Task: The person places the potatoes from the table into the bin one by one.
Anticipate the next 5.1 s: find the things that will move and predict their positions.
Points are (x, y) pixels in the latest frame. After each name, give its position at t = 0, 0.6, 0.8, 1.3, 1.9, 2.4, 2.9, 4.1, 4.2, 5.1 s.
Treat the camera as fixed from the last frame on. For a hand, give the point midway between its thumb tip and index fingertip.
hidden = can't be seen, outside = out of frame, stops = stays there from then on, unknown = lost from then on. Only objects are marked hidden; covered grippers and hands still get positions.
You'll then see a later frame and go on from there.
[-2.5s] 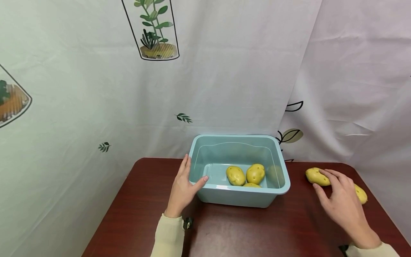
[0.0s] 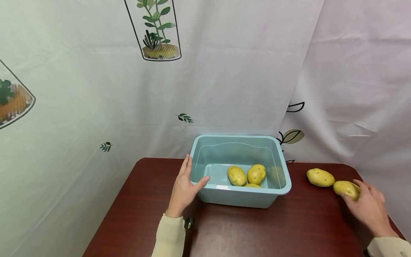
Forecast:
large yellow potato: (349, 191) (348, 192) (348, 191) (349, 192) (349, 192) (351, 193) (352, 194) (351, 192) (350, 191) (338, 184)
right hand: (353, 187) (353, 190) (354, 191) (354, 192) (355, 193) (359, 195) (359, 196) (357, 192) (356, 191) (342, 184)

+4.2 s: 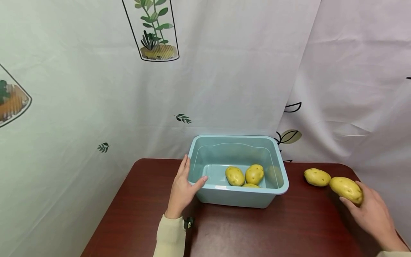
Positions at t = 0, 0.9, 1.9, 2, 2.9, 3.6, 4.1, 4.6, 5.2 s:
large yellow potato: (347, 190) (335, 183) (323, 179) (322, 179) (313, 174) (304, 173) (300, 172) (295, 170) (287, 169)
right hand: (353, 190) (339, 183) (326, 180) (325, 180) (316, 175) (306, 174) (301, 173) (297, 172) (288, 171)

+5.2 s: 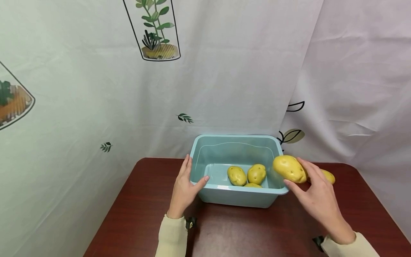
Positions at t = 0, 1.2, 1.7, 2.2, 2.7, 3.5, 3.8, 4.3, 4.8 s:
large yellow potato: (290, 169) (277, 168) (271, 168) (267, 169) (263, 169) (262, 170) (262, 170) (268, 180) (268, 180)
right hand: (291, 171) (277, 171) (272, 170) (267, 171) (263, 171) (261, 172) (261, 172) (263, 174) (268, 172)

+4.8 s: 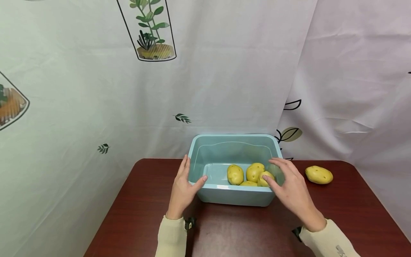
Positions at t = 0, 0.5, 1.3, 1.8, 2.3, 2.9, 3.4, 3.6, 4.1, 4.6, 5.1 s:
right hand: (265, 171) (269, 170) (276, 171) (282, 172) (287, 171) (295, 170) (298, 170) (300, 170) (304, 171) (307, 171) (311, 172)

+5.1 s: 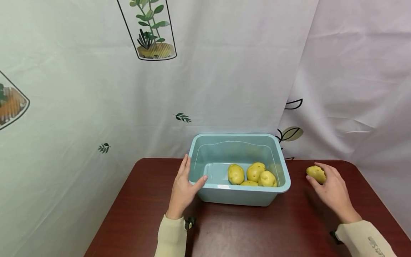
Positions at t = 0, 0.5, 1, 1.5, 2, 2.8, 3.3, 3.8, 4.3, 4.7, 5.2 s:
right hand: (313, 172) (316, 173) (317, 173) (317, 172) (317, 173) (320, 176) stops

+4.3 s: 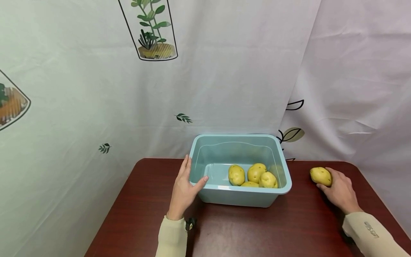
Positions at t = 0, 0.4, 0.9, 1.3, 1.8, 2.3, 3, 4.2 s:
yellow potato: (322, 176) (323, 177) (322, 176) (321, 174) (321, 174) (321, 172) (320, 170) (317, 166)
right hand: (324, 178) (325, 178) (324, 177) (322, 176) (322, 175) (323, 174) (321, 172) (318, 168)

